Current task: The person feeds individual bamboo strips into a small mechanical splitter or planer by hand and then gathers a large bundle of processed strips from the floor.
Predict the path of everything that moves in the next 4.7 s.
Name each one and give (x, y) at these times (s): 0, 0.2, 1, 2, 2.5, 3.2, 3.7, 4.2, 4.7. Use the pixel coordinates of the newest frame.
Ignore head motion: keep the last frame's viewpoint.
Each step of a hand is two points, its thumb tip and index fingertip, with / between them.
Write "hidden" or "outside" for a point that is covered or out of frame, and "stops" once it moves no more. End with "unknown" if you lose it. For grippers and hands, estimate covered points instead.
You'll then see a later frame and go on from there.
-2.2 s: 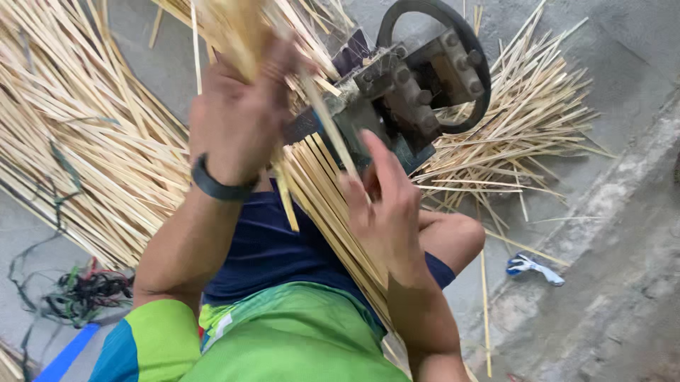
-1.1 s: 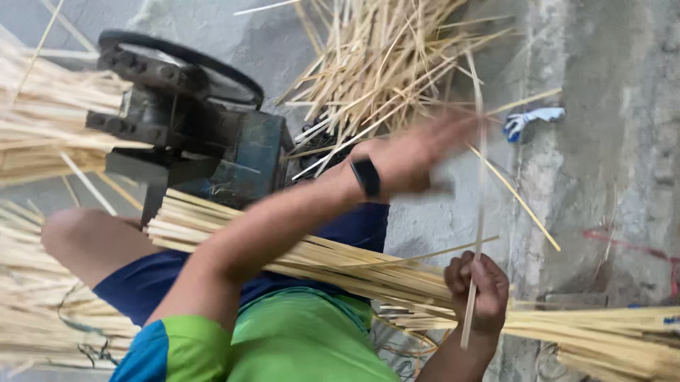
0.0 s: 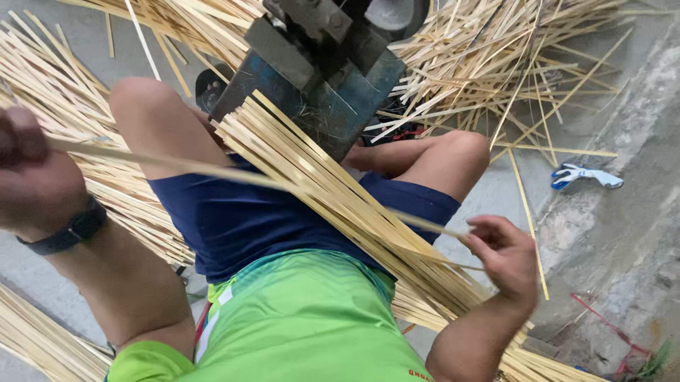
thin flexible bamboo strip: (266, 183) (303, 196) (307, 243) (261, 252) (297, 250) (314, 236) (324, 221) (337, 197) (362, 136)
left hand: outside/(16, 46) outside/(28, 105) (257, 133)/(252, 156) (310, 180)/(323, 181) (295, 169)/(305, 174) (236, 100)/(253, 110) (244, 101)/(256, 102) (223, 80)/(240, 75) (53, 81)/(42, 58)
right hand: (467, 237)/(471, 223) (529, 251)/(515, 233) (431, 160)/(429, 145) (324, 199)/(297, 177) (371, 165)/(368, 146) (431, 118)/(389, 122) (448, 97)/(401, 117) (468, 91)/(421, 100) (537, 135)/(524, 111)

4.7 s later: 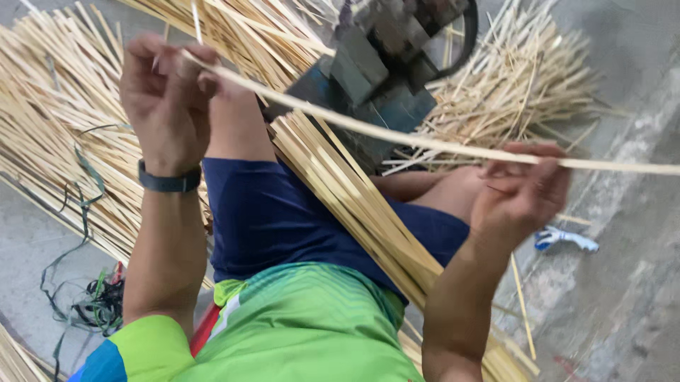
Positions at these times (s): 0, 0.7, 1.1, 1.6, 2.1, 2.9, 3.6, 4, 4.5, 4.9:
thin flexible bamboo strip: (425, 142) (197, 27) hidden hidden hidden hidden hidden hidden hidden hidden
pale bamboo strip: hidden hidden (305, 100) (290, 89) (251, 61) hidden hidden hidden hidden hidden
bamboo strip: hidden hidden hidden (386, 235) (443, 246) (520, 270) (462, 204) (486, 219) (446, 174) (407, 139)
left hand: (170, 55)/(161, 35) (215, 60)/(212, 52) (293, 96)/(312, 84) (216, 37)/(234, 13) (235, 28)/(259, 5) (483, 234)/(511, 166) (504, 272)/(522, 261) (365, 151)/(343, 159) (309, 18)/(310, 31) (346, 39)/(345, 42)
right hand: (552, 162)/(541, 144) (386, 255)/(389, 242) (373, 265)/(377, 256) (394, 248)/(397, 240) (449, 247)/(447, 242) (471, 213)/(475, 210) (464, 211)/(469, 209) (475, 209)/(482, 206) (453, 180)/(453, 179) (441, 194)/(450, 186)

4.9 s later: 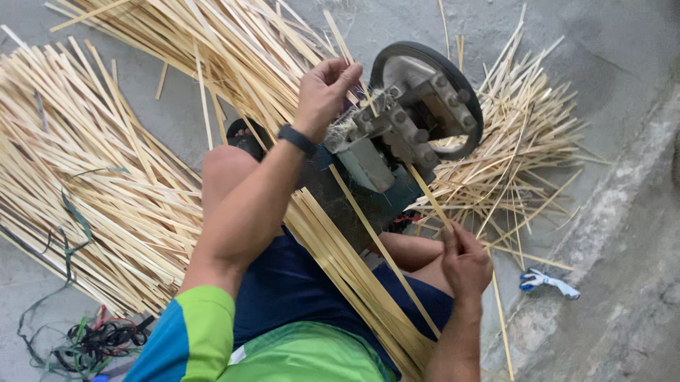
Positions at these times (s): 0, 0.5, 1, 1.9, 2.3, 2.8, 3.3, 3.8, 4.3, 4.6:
bamboo strip: (412, 170) (316, 63) hidden hidden hidden hidden hidden hidden hidden hidden
bamboo strip: (385, 253) (385, 253) (396, 268) (423, 201) (316, 67) hidden hidden hidden hidden hidden
bamboo strip: hidden hidden hidden hidden hidden (381, 253) (437, 254) (425, 194) (346, 98) hidden
bamboo strip: hidden hidden hidden hidden hidden hidden (372, 255) (372, 255) (364, 302) (481, 283)
left hand: (357, 70)/(355, 69) (340, 75)/(320, 69) (319, 46)/(310, 52) (332, 68)/(319, 61) (343, 89)/(327, 83) (354, 97)/(348, 91) (340, 82)/(337, 77) (333, 61)/(337, 78) (341, 75)/(342, 87) (319, 66)/(322, 73)
right hand: (444, 230)/(453, 221) (394, 281)/(391, 270) (429, 300)/(428, 294) (455, 245)/(459, 240) (407, 267)/(405, 256) (392, 269)/(390, 263) (456, 263)/(460, 271) (436, 221)/(445, 211) (379, 322)/(380, 309) (482, 290)/(478, 292)

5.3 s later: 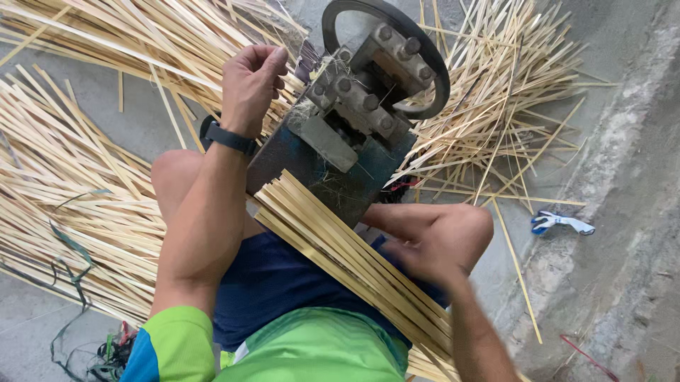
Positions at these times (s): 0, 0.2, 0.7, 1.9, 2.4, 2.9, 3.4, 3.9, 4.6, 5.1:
bamboo strip: hidden (369, 235) (496, 239) (271, 58) hidden hidden hidden hidden hidden hidden
bamboo strip: hidden hidden (380, 240) (406, 239) (432, 188) (292, 60) hidden hidden hidden hidden
bamboo strip: hidden hidden hidden hidden hidden (423, 180) (259, 55) hidden hidden hidden
bamboo strip: hidden hidden hidden hidden hidden hidden (389, 240) (473, 231) (319, 67) (241, 42)
left hand: (282, 51)/(283, 58) (281, 50)/(283, 59) (280, 45)/(281, 52) (234, 26)/(218, 19) (187, 2)/outside (281, 38)/(288, 47) (223, 16)/(238, 16) outside/(193, 9) (294, 27)/(307, 23) (215, 6)/(231, 20)
right hand: (393, 248)/(394, 231) (383, 250)/(381, 244) (469, 218)/(475, 209) (420, 251)/(417, 245) (434, 193)/(437, 185) (433, 202)/(435, 195) (395, 247)/(393, 242) (460, 211)/(466, 217) (401, 230)/(401, 226) (391, 247)/(395, 233)

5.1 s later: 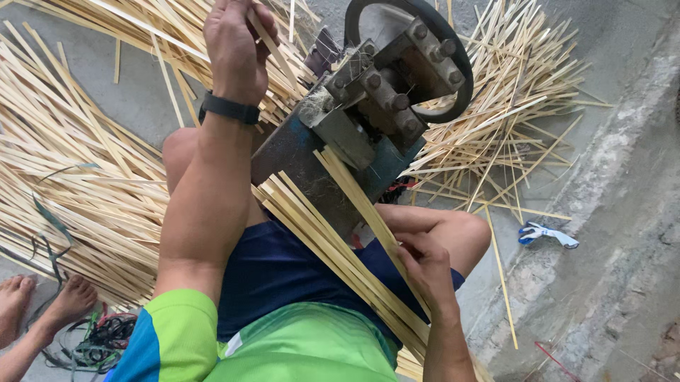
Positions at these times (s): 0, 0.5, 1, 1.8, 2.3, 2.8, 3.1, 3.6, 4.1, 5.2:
dark-stained bamboo strip: (393, 249) (497, 246) (418, 171) (340, 92) (268, 19) (279, 16) (266, 11) (246, 3) (252, 15) (283, 15)
bamboo strip: hidden hidden hidden (475, 222) (406, 150) (317, 29) hidden hidden hidden hidden
bamboo strip: hidden (382, 238) (382, 238) (382, 238) (382, 238) (409, 246) (407, 246) (486, 234) hidden hidden
bamboo strip: hidden hidden hidden hidden hidden hidden (425, 269) (425, 272) (425, 272) (481, 245)
bamboo strip: hidden hidden hidden hidden hidden hidden hidden hidden (473, 209) (318, 40)
left hand: outside/(253, 6) outside/(267, 12) (314, 27)/(319, 37) outside (295, 13)/(295, 13) (297, 8)/(311, 21) outside/(294, 0) outside/(279, 25) (293, 16)/(288, 3) (308, 21)/(322, 21)
right hand: (395, 250)/(400, 236) (472, 211)/(471, 210) (454, 202)/(457, 215) (469, 229)/(476, 215) (432, 202)/(446, 191) (400, 243)/(401, 238) (403, 242)/(403, 234) (474, 226)/(482, 217) (466, 201)/(474, 194) (474, 240)/(471, 243)

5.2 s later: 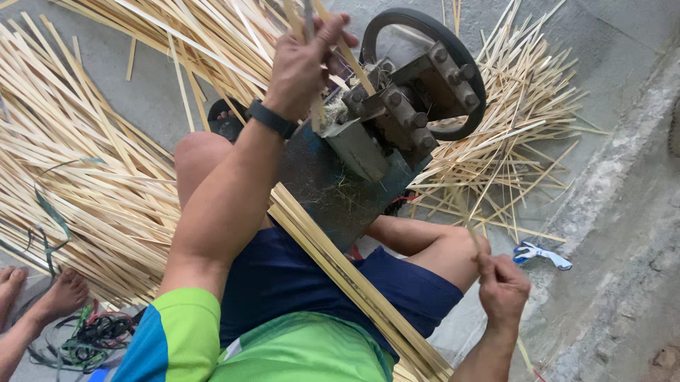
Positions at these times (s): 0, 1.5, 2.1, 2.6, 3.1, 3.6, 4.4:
bamboo strip: hidden (413, 246) (478, 229) (435, 165) hidden hidden hidden
bamboo strip: hidden hidden (374, 304) (402, 298) (480, 246) (432, 179) hidden
bamboo strip: hidden (380, 242) (380, 242) (380, 242) (380, 242) (380, 242) (491, 245)
left hand: (335, 29)/(347, 29) (305, 0)/(310, 33) (322, 13)/(327, 24) (322, 10)/(325, 19) (319, 11)/(323, 19) (323, 8)/(323, 18) (321, 9)/(321, 23)
right hand: (480, 255)/(476, 258) (408, 240)/(410, 229) (477, 228)/(483, 224) (374, 310)/(380, 282) (480, 249)/(487, 237) (438, 219)/(449, 210) (474, 229)/(478, 218)

